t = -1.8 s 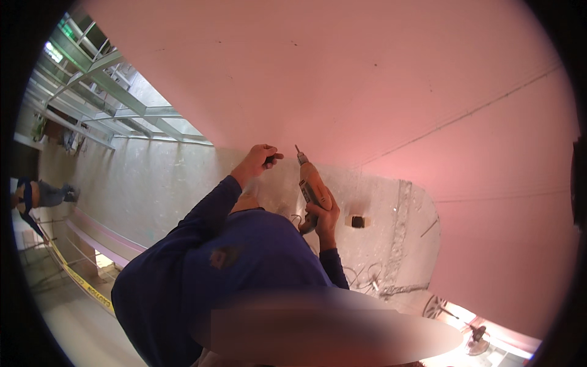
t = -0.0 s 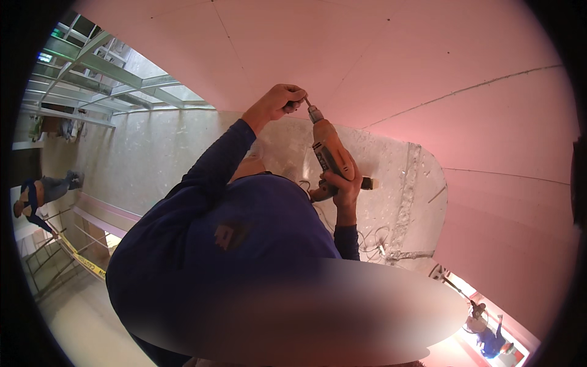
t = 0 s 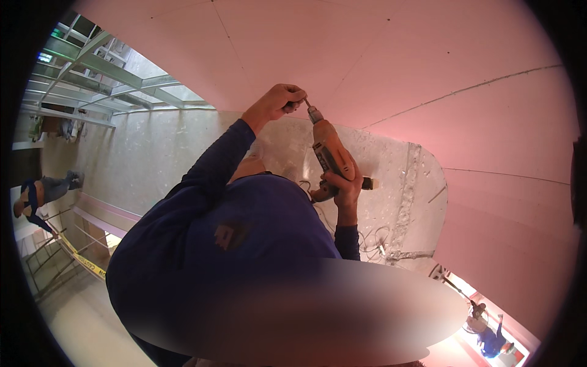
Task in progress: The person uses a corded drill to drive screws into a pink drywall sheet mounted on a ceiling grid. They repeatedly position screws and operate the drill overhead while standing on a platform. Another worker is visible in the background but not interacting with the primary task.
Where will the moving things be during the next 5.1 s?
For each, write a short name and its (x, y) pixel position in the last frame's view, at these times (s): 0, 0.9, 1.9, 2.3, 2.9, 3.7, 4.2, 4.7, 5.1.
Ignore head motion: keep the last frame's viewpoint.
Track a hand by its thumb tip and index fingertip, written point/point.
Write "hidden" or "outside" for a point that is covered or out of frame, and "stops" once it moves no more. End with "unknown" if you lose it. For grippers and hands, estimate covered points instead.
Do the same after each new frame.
orange corded drill: (332, 152) (331, 145) (458, 55) (527, 33) hidden hidden hidden hidden hidden
handful of black screws: (291, 106) (274, 109) outside hidden hidden hidden outside outside outside
black drywall screw: (304, 96) (286, 101) outside hidden hidden hidden hidden hidden hidden
left hand: (304, 92)/(304, 97) (289, 97)/(287, 101) outside unknown
right hand: (329, 176)/(338, 150) (332, 170)/(335, 142) (431, 78)/(469, 67) (503, 41)/(538, 51) unknown

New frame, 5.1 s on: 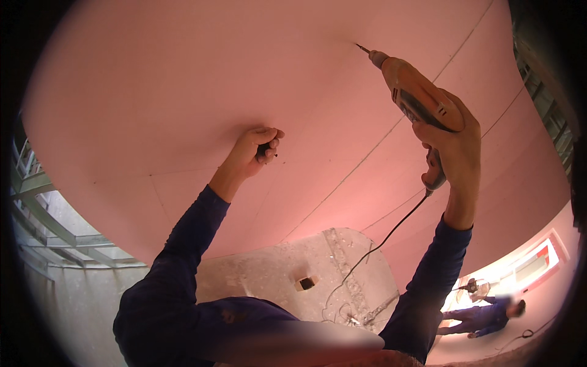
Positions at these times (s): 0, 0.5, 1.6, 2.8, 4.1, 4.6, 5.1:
orange corded drill: (419, 97) (420, 100) (415, 101) (310, 254) (315, 258) (336, 203) (331, 172)
handful of black screws: (263, 150) (263, 154) (266, 157) (251, 221) (253, 200) (291, 141) (292, 118)
black drywall screw: hidden hidden hidden hidden (267, 208) (304, 122) (303, 100)
left hand: (274, 128)/(279, 136) (276, 130)/(281, 139) (279, 133)/(284, 142) (261, 206)/(263, 208) (267, 209)/(269, 206) (303, 121)/(309, 128) (304, 99)/(309, 104)
right hand: (423, 126)/(429, 93) (421, 132)/(432, 98) (415, 135)/(429, 94) (312, 277)/(318, 251) (321, 283)/(322, 253) (329, 233)/(344, 207) (321, 196)/(341, 172)

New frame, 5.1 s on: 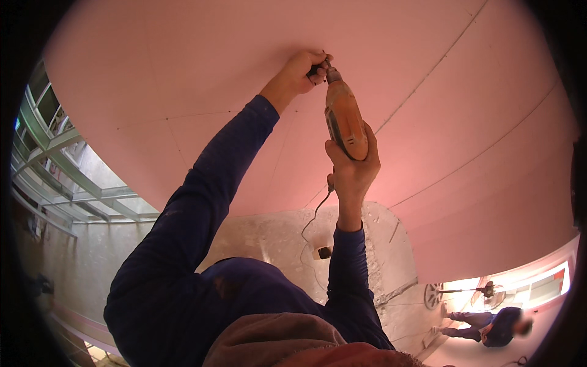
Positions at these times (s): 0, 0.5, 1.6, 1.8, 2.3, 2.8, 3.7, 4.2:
orange corded drill: (345, 120) (348, 123) (362, 125) (361, 123) (362, 121) (364, 123) (358, 114) (349, 114)
handful of black screws: (313, 71) (315, 74) (287, 107) (288, 109) (289, 106) (290, 107) (296, 107) (265, 157)
black drywall screw: (324, 53) (326, 56) (316, 53) (315, 52) (313, 48) (314, 48) (320, 51) (324, 51)
left hand: (324, 53)/(330, 58) (324, 56)/(328, 60) (298, 84)/(307, 91) (299, 86)/(308, 93) (301, 85)/(309, 91) (301, 86)/(310, 91) (307, 85)/(313, 94) (272, 137)/(271, 145)
right hand: (332, 143)/(357, 123) (335, 146)/(361, 126) (348, 152)/(380, 122) (348, 150)/(380, 116) (349, 148)/(384, 116) (351, 153)/(386, 115) (351, 143)/(374, 105) (337, 139)/(360, 114)

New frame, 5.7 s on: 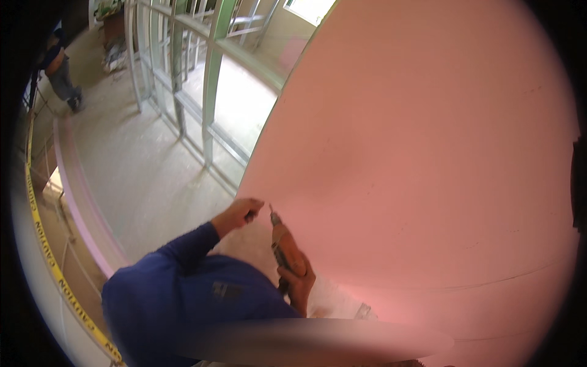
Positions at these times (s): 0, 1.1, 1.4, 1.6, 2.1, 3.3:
orange corded drill: (286, 251) (276, 258) (275, 257) (273, 259) (271, 260) (268, 269)
handful of black screws: (249, 216) (255, 214) (255, 213) (255, 215) (254, 220) (247, 232)
black drywall screw: hidden hidden (263, 210) (261, 213) (260, 217) (256, 231)
left hand: (262, 202)/(260, 207) (268, 196)/(265, 203) (267, 198)/(266, 205) (265, 201)/(264, 208) (263, 206)/(262, 212) (258, 225)/(256, 229)
right hand: (281, 269)/(295, 251) (267, 276)/(285, 260) (267, 273)/(284, 259) (265, 275)/(282, 263) (262, 276)/(279, 265) (262, 281)/(273, 273)

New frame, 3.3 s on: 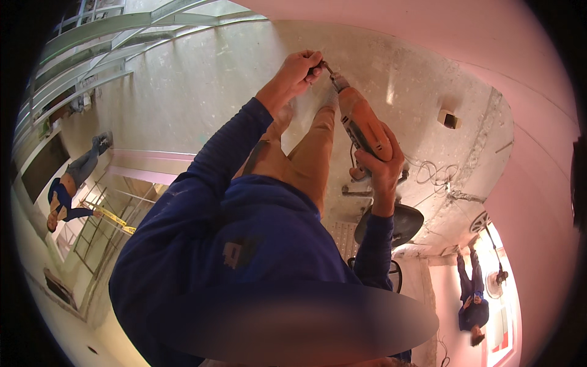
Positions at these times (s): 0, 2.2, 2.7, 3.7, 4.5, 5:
orange corded drill: (364, 124) (373, 130) (397, 133) hidden hidden hidden
handful of black screws: (311, 72) hidden (255, 84) hidden hidden hidden
black drywall screw: (323, 62) (366, 86) (385, 52) hidden hidden hidden
left hand: (320, 53)/(319, 60) (308, 77)/(307, 77) (258, 74)/(264, 76) unknown
right hand: (360, 153)/(375, 123) (366, 138)/(380, 134) (385, 152)/(409, 132) unknown

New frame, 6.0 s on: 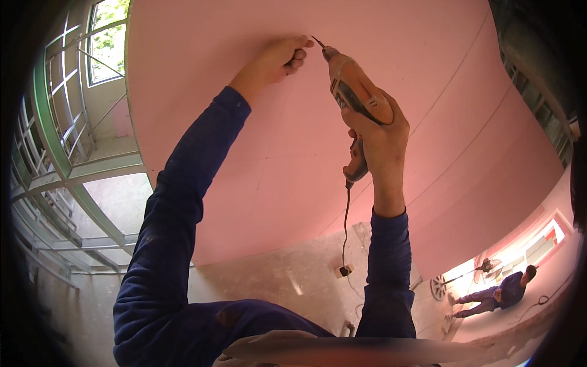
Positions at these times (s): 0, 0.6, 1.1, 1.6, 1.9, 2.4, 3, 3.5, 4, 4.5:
orange corded drill: (359, 92) (359, 87) (358, 84) (356, 82) (356, 79) (358, 79) (357, 79) (355, 75) (349, 78) (349, 111)
black drywall screw: (315, 39) (304, 38) (297, 41) (295, 42) (295, 42) (295, 42) (294, 42) (296, 40) (300, 38) (302, 39)
left hand: (307, 37)/(313, 46) (134, 54)/(132, 44) (123, 81)/(131, 84) (124, 82)/(130, 87) (123, 83)/(127, 90) (121, 84)/(121, 93) (120, 84)/(120, 92) (121, 83)/(120, 91) (121, 81)/(123, 89) (156, 193)/(162, 207)
right hand: (351, 112)/(365, 93) (351, 110)/(368, 89) (353, 106)/(368, 81) (352, 106)/(369, 82) (351, 106)/(368, 78) (353, 107)/(370, 80) (356, 106)/(370, 74) (356, 102)/(366, 67) (363, 107)/(365, 66) (347, 137)/(365, 107)

